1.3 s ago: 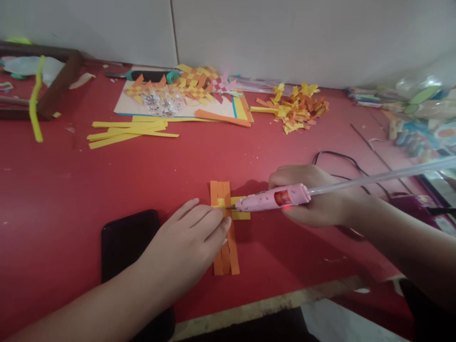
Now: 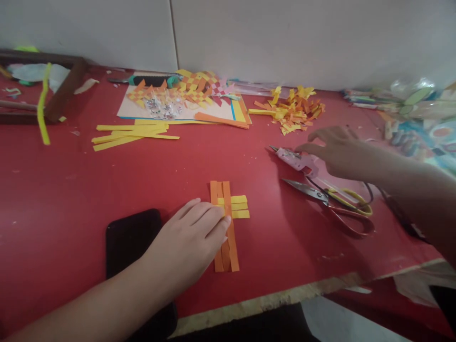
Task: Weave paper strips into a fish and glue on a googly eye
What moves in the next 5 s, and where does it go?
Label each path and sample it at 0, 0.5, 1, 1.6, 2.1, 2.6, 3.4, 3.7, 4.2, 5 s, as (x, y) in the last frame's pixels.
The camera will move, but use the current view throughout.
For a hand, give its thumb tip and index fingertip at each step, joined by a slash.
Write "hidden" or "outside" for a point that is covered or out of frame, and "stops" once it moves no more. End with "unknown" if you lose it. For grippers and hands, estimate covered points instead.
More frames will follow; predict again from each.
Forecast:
left hand: (220, 233)/(227, 221) (219, 230)/(227, 220) (220, 230)/(226, 222) (223, 231)/(221, 225) (224, 227)/(217, 205) (222, 229)/(224, 209) (225, 228)/(223, 216) (226, 228)/(224, 221) (225, 228)/(222, 218) (218, 228)/(219, 220)
right hand: (328, 150)/(302, 151) (235, 219)/(229, 198) (232, 221)/(230, 197) (230, 223)/(231, 196) stops

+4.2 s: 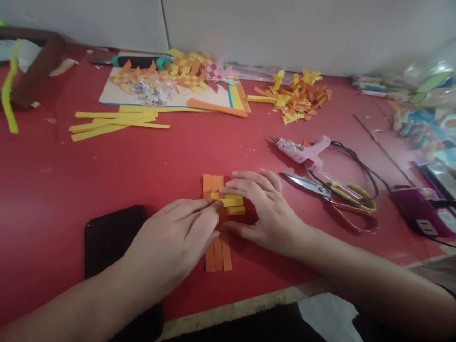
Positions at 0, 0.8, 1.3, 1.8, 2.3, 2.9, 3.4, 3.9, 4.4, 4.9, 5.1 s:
orange and yellow woven paper strips: (219, 208) (220, 208) (221, 208) (222, 208) (220, 207) (218, 208) (219, 209) (226, 204) (221, 216) stops
left hand: (217, 227)/(214, 215) (210, 226)/(212, 217) (216, 227)/(218, 213) (216, 226)/(221, 211) (210, 226)/(227, 211) (199, 220)/(226, 203) (210, 218)/(211, 189) (222, 209)/(210, 171) (231, 217)/(221, 186) (235, 216)/(226, 196) (234, 217)/(226, 196)
right hand: (222, 223)/(226, 193) (222, 222)/(226, 194) (222, 220)/(227, 194) (227, 220)/(227, 193) (234, 218)/(227, 194) (235, 202)/(236, 200) (236, 199)/(233, 194) (236, 188)/(242, 166) (232, 202)/(235, 189) (230, 205)/(236, 197) (231, 199)/(236, 196)

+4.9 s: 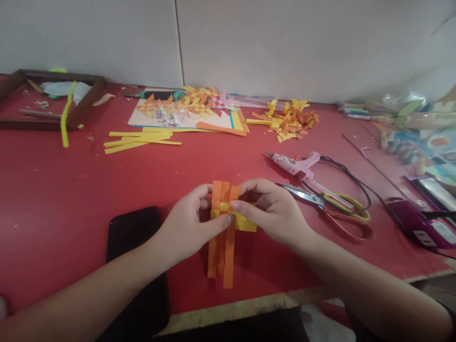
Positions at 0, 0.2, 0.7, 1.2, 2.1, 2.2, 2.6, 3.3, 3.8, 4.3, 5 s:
orange and yellow woven paper strips: (225, 217) (226, 217) (223, 212) (223, 214) (220, 209) (220, 208) (217, 208) (211, 197) (212, 199) stops
pink hot glue gun: (295, 165) (295, 165) (295, 165) (295, 165) (295, 165) (295, 165) (293, 167) (285, 192) (281, 196) (281, 196) (286, 175)
left hand: (236, 215)/(229, 200) (235, 217)/(229, 200) (232, 208)/(227, 195) (231, 211)/(227, 200) (233, 203)/(223, 187) (231, 202)/(221, 187) (228, 200)/(218, 186) (220, 191)/(213, 184) (222, 193)/(217, 188) (222, 195)/(217, 190) (221, 195)/(217, 192)
right hand: (232, 204)/(237, 199) (232, 201)/(237, 199) (258, 215)/(244, 211) (242, 204)/(245, 191) (242, 212)/(228, 209) (248, 212)/(234, 204) (313, 167)/(298, 158) (281, 197)/(273, 192) (278, 198)/(273, 197) (278, 199)/(277, 199) (288, 181)/(286, 179)

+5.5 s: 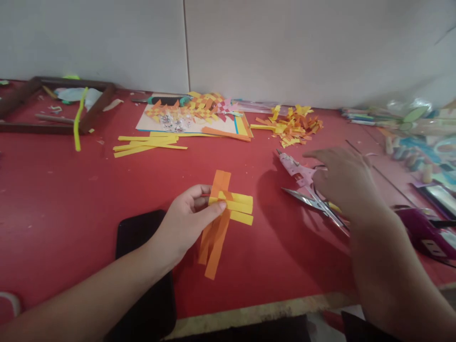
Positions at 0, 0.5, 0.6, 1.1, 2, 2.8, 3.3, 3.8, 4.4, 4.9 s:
orange and yellow woven paper strips: (220, 210) (229, 217) (228, 218) (229, 217) (228, 218) (229, 214) (234, 214) stops
left hand: (227, 201)/(222, 196) (235, 215)/(231, 209) (236, 215)/(232, 208) (239, 214)/(230, 206) (240, 216)/(234, 203) (232, 202)/(220, 190) (231, 222)/(232, 219) (230, 224)/(235, 208) (227, 224)/(234, 210) (225, 224)/(235, 212)
right hand: (314, 166)/(300, 159) (244, 208)/(247, 208) (244, 208)/(247, 208) (240, 206)/(247, 206) (241, 201)/(250, 204) (238, 206)/(243, 198) (248, 206)/(240, 206) (246, 220)/(238, 219) (246, 224)/(240, 226) (246, 230)/(238, 225)

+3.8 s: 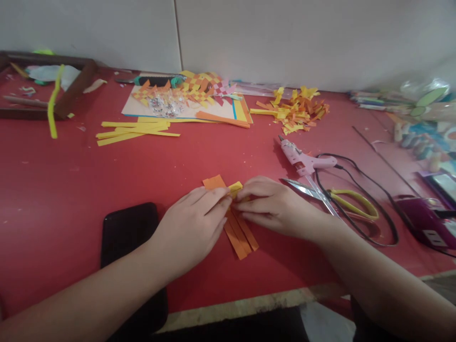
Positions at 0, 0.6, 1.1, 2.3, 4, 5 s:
pink hot glue gun: (302, 159) (302, 159) (302, 159) (302, 159) (275, 196) (268, 191)
left hand: (225, 216)/(230, 200) (222, 216)/(230, 201) (219, 216)/(230, 203) (219, 214)/(233, 205) (223, 215)/(227, 192) (221, 215)/(226, 190)
right hand: (242, 212)/(233, 211) (242, 216)/(236, 218) (242, 223)/(234, 218) (243, 188)/(245, 187) (281, 201)/(291, 202) (284, 193)/(295, 189)

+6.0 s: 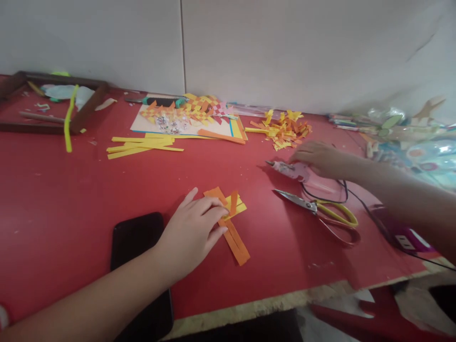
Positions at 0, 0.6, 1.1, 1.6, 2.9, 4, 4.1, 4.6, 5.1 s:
orange and yellow woven paper strips: (227, 216) (228, 215) (230, 217) (230, 217) (241, 213) (235, 219) (235, 219) (232, 226) (232, 226)
left hand: (222, 224)/(226, 217) (220, 223)/(226, 218) (223, 222)/(229, 215) (221, 223)/(228, 215) (228, 221)/(232, 208) (240, 260)/(241, 230) (240, 265)/(239, 231) (237, 252)/(230, 234) (235, 243)/(229, 240)

